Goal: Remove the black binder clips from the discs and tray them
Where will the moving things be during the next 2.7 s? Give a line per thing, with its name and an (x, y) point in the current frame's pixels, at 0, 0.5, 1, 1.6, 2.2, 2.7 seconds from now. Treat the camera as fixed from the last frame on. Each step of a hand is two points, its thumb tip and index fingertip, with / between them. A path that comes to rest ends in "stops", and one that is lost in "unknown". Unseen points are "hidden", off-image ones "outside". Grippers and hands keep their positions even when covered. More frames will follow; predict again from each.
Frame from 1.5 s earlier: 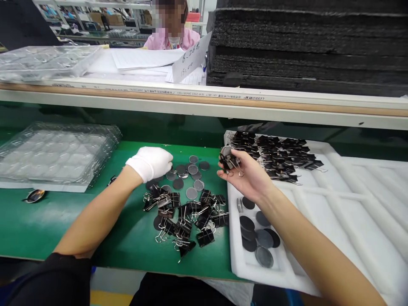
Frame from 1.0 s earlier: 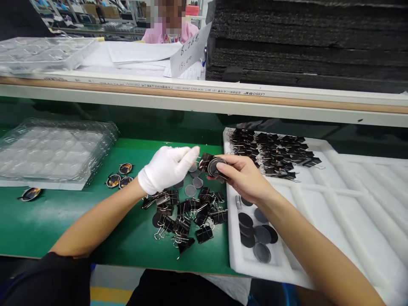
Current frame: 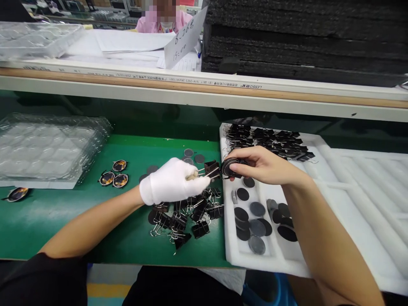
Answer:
round watch case with discs and binder clip: (231, 167) (232, 179) (226, 176) (218, 173) (217, 168) (235, 171)
black binder clip: (212, 170) (219, 186) (209, 169) (205, 171) (206, 166) (222, 173)
left hand: (207, 179)/(183, 184) (216, 197)/(192, 197) (209, 158)/(197, 187) (210, 180)/(200, 182) (212, 168)/(207, 174) (205, 165)/(202, 151)
right hand: (227, 169)/(222, 173) (233, 185)/(225, 187) (221, 173)/(214, 166) (215, 183)/(211, 178) (219, 175)/(221, 175) (242, 175)/(237, 164)

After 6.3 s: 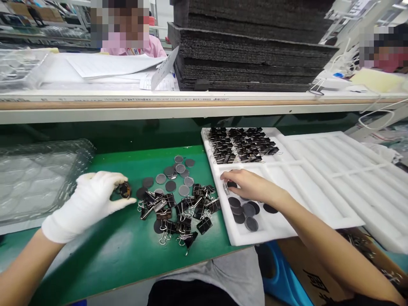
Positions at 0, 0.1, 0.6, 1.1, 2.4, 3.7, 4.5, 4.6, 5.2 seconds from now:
round watch case with orange circuit: (124, 190) (133, 181) (178, 167) (177, 149) (156, 155) (154, 163) (153, 159) (156, 154) (167, 162)
dark round disc: (231, 184) (233, 186) (189, 171) (178, 154) (160, 156) (157, 166) (157, 161) (160, 155) (169, 160)
black binder clip: hidden hidden hidden hidden (146, 167) (148, 169) (151, 157) (154, 149) (169, 153)
left hand: (136, 195)/(126, 184) (144, 189)/(135, 175) (185, 174)/(174, 164) (167, 173)/(157, 164) (146, 137)/(141, 144) (137, 148)/(138, 142) (139, 151)/(135, 162) (146, 182)/(132, 191) (128, 236)/(138, 218)
right hand: (232, 187)/(222, 183) (231, 190)/(222, 185) (190, 172)/(192, 164) (172, 154)/(175, 156) (157, 158)/(157, 155) (155, 168)/(156, 162) (157, 161)/(153, 155) (160, 156)/(155, 151) (169, 162)/(166, 156)

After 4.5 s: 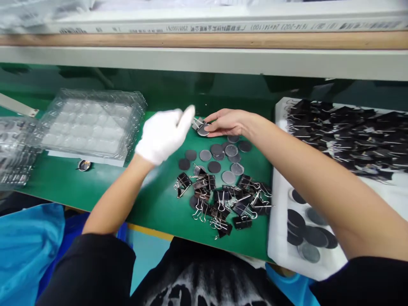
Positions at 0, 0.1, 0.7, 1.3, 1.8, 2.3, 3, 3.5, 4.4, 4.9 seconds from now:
round watch case with orange circuit: (203, 130) (209, 125) (222, 137) (217, 126) (205, 131) (202, 133) (244, 153) outside hidden hidden
dark round disc: (203, 130) (209, 124) (222, 136) (216, 126) (204, 130) (201, 132) hidden hidden hidden hidden
black binder clip: (199, 124) (205, 115) (226, 127) (224, 123) (215, 125) (210, 131) (262, 155) outside hidden hidden
black binder clip: hidden hidden (162, 205) (192, 135) (194, 134) (195, 134) (235, 152) outside hidden hidden
left hand: (190, 116)/(182, 128) (191, 157)/(175, 159) (169, 204)/(178, 189) (195, 118)/(183, 138) (189, 107)/(188, 103) (185, 108)/(185, 103) (233, 134)/(232, 128) (252, 124)/(243, 134) (214, 137)/(217, 129) (231, 152)/(239, 152)
right hand: (205, 131)/(201, 123) (210, 127)/(206, 119) (222, 138)/(222, 131) (214, 114)/(220, 114) (206, 135)/(209, 127) (204, 140)/(199, 129) (249, 157)/(250, 157) outside (376, 159)/outside (246, 157)/(236, 148)

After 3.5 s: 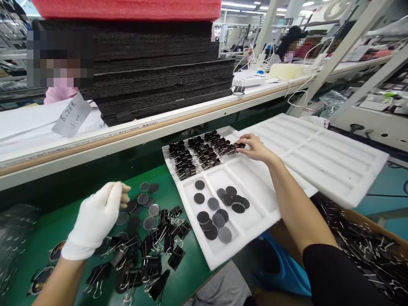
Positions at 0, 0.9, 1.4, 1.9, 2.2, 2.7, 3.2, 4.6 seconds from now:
round watch case with orange circuit: (58, 252) (58, 252) (58, 252) (60, 250) (116, 209) (119, 208) (122, 207) (130, 203)
dark round disc: hidden hidden (156, 196) (134, 197) (119, 202) (121, 204) (123, 205) (131, 202)
black binder clip: hidden hidden hidden hidden hidden hidden (118, 209) (144, 195)
left hand: (120, 186)/(127, 192) (114, 205)/(126, 194) (128, 209)/(145, 202) (72, 252)/(60, 247) (123, 212)/(115, 206) (128, 210)/(124, 202) (128, 210)/(122, 203) (136, 204)/(129, 199)
right hand: (236, 149)/(234, 145) (193, 167)/(182, 155) (157, 200)/(150, 198) (137, 198)/(131, 197) (120, 202)/(117, 200) (121, 210)/(120, 203) (120, 207)/(122, 208) (129, 176)/(131, 176)

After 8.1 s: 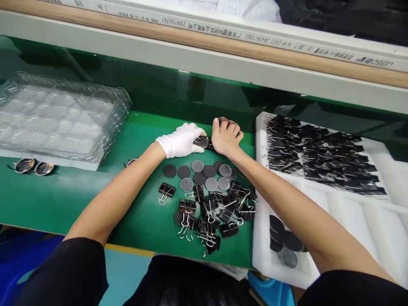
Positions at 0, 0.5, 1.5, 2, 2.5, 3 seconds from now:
round watch case with orange circuit: (201, 142) (204, 142) (248, 161) (268, 182) (319, 201) (317, 206)
black binder clip: hidden hidden (238, 158) (257, 178) (306, 195) (304, 200)
black binder clip: (210, 144) (210, 142) (257, 163) (278, 183) (331, 202) (334, 209)
left hand: (202, 150)/(204, 136) (205, 150)/(207, 135) (250, 163)/(223, 162) (263, 184)/(237, 181) (315, 200)/(275, 197) (312, 214)/(277, 201)
right hand: (215, 120)/(219, 119) (219, 121)/(220, 122) (264, 169)/(257, 158) (277, 194)/(272, 184) (336, 216)/(315, 202) (338, 220)/(322, 203)

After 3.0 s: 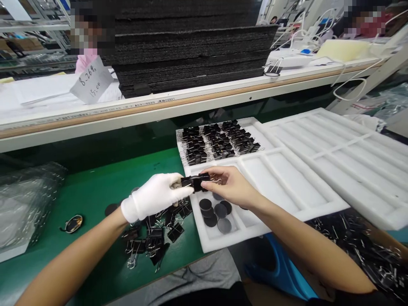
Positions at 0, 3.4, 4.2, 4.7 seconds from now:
round watch case with orange circuit: (74, 224) (116, 190) (124, 186) (127, 185)
dark round disc: hidden (232, 185) (127, 185) (131, 183)
left hand: (193, 189)/(182, 192) (125, 195)/(123, 184) (134, 189)/(131, 184) (136, 188)/(132, 180)
right hand: (200, 185)/(198, 178) (235, 187)/(226, 182) (135, 185)/(130, 190) (136, 225)/(130, 227)

